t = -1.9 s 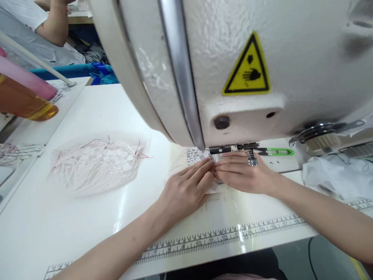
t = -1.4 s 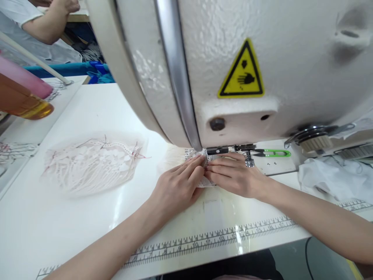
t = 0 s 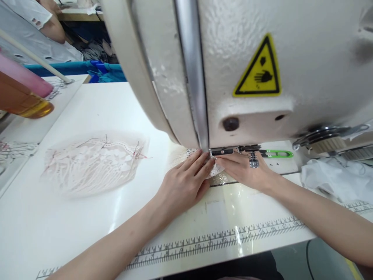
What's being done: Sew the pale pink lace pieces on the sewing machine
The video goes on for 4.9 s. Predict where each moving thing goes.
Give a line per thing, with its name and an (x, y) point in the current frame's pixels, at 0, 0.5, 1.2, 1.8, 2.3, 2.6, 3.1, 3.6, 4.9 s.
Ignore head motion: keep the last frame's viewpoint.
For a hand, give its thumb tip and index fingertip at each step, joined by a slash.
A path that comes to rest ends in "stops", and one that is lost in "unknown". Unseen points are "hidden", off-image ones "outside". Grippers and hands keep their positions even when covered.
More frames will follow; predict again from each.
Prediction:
pale pink lace piece: (199, 162) (197, 159) (193, 156) (193, 155) (191, 155) (191, 156) (194, 155) (193, 156) (188, 151)
left hand: (207, 175)/(214, 161) (209, 173)/(214, 166) (200, 171)/(210, 171) (199, 172)/(210, 160) (202, 174)/(208, 158) (205, 174)/(209, 159) (208, 174)/(211, 158) (207, 174)/(216, 161) (200, 168)/(208, 159)
right hand: (223, 163)/(216, 167) (224, 158)/(215, 165) (217, 168)/(207, 170) (217, 170)/(208, 175) (219, 167)/(211, 172) (221, 166)/(214, 168) (227, 163)/(213, 166) (225, 158)/(214, 158) (220, 168)/(209, 172)

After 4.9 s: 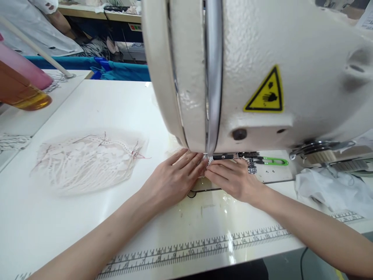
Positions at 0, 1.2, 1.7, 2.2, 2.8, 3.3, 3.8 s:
pale pink lace piece: (188, 154) (187, 152) (182, 147) (183, 152) (179, 151) (179, 150) (177, 145)
left hand: (199, 171)/(207, 163) (204, 173)/(211, 161) (207, 170)/(210, 160) (212, 177)/(212, 163) (208, 171)/(209, 160) stops
right hand: (218, 172)/(207, 176) (221, 162)/(211, 163) (221, 158)/(213, 160) (217, 174)/(211, 166) (213, 174)/(210, 160) (214, 174)/(210, 158) (223, 163)/(218, 160)

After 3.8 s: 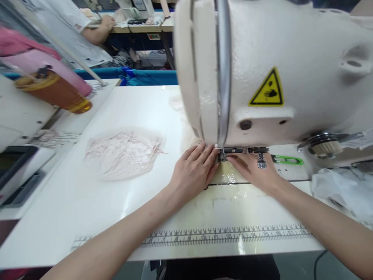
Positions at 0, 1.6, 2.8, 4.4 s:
pale pink lace piece: (191, 141) (204, 152) hidden hidden
pale pink lace piece: (124, 152) (215, 198) (207, 177) (214, 170)
left hand: (218, 164)/(219, 152) (222, 187)/(226, 171) (219, 169)/(222, 156) (210, 169)/(225, 162)
right hand: (234, 159)/(229, 156) (241, 165)/(231, 173) (234, 160)/(227, 162) unknown

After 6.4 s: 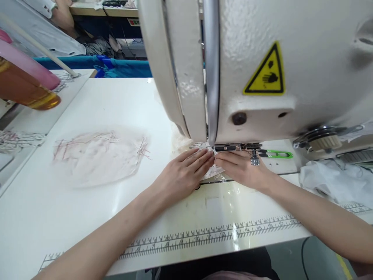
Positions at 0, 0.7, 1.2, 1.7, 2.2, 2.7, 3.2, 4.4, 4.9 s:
pale pink lace piece: (199, 156) (197, 155) (194, 153) (193, 152) (192, 150) (190, 147) (191, 148) (194, 159) (197, 162)
left hand: (202, 170)/(216, 159) (195, 165)/(209, 157) (200, 169)/(208, 156) (207, 171)/(210, 156) (208, 170)/(211, 156) (208, 167)/(212, 157) (206, 167)/(208, 162) (207, 179)/(212, 159) (202, 178)/(213, 160)
right hand: (225, 162)/(216, 165) (218, 166)/(211, 169) (222, 165)/(214, 169) (226, 162)/(218, 165) (225, 159)/(219, 161) (224, 158)/(217, 159) (226, 160)/(215, 164) (216, 179)/(214, 183) (213, 180)/(212, 184)

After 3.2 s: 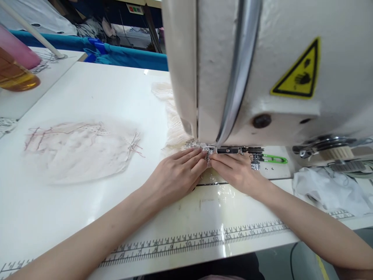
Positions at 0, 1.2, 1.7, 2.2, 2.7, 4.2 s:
pale pink lace piece: (188, 148) (191, 159) (193, 163) (194, 162) (194, 159) (186, 150)
left hand: (203, 168)/(205, 163) (202, 181)/(209, 161) (198, 179)/(211, 161) (198, 178)/(210, 159) (202, 176)/(212, 158) (202, 166)/(203, 165)
right hand: (223, 162)/(212, 166) (212, 181)/(210, 185) (209, 182)/(208, 186) (213, 178)/(209, 184) (221, 170)/(214, 176) (217, 167)/(209, 171)

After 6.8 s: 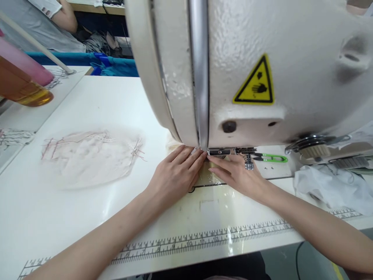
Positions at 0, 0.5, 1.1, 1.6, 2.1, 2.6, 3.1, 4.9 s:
pale pink lace piece: (92, 157) (92, 157) (92, 157) (87, 158) outside (179, 213) (210, 205) (207, 190)
left hand: (201, 167)/(207, 156) (201, 165)/(205, 153) (201, 165)/(204, 154) (118, 163)/(121, 163) outside (169, 161)/(171, 161) (214, 182)/(215, 168) (208, 170)/(210, 154)
right hand: (213, 169)/(209, 157) (212, 168)/(208, 155) (217, 164)/(216, 160) (221, 165)/(221, 166) (219, 164)/(220, 163) (225, 159)/(218, 157) (228, 161)/(215, 160) (225, 160)/(213, 159)

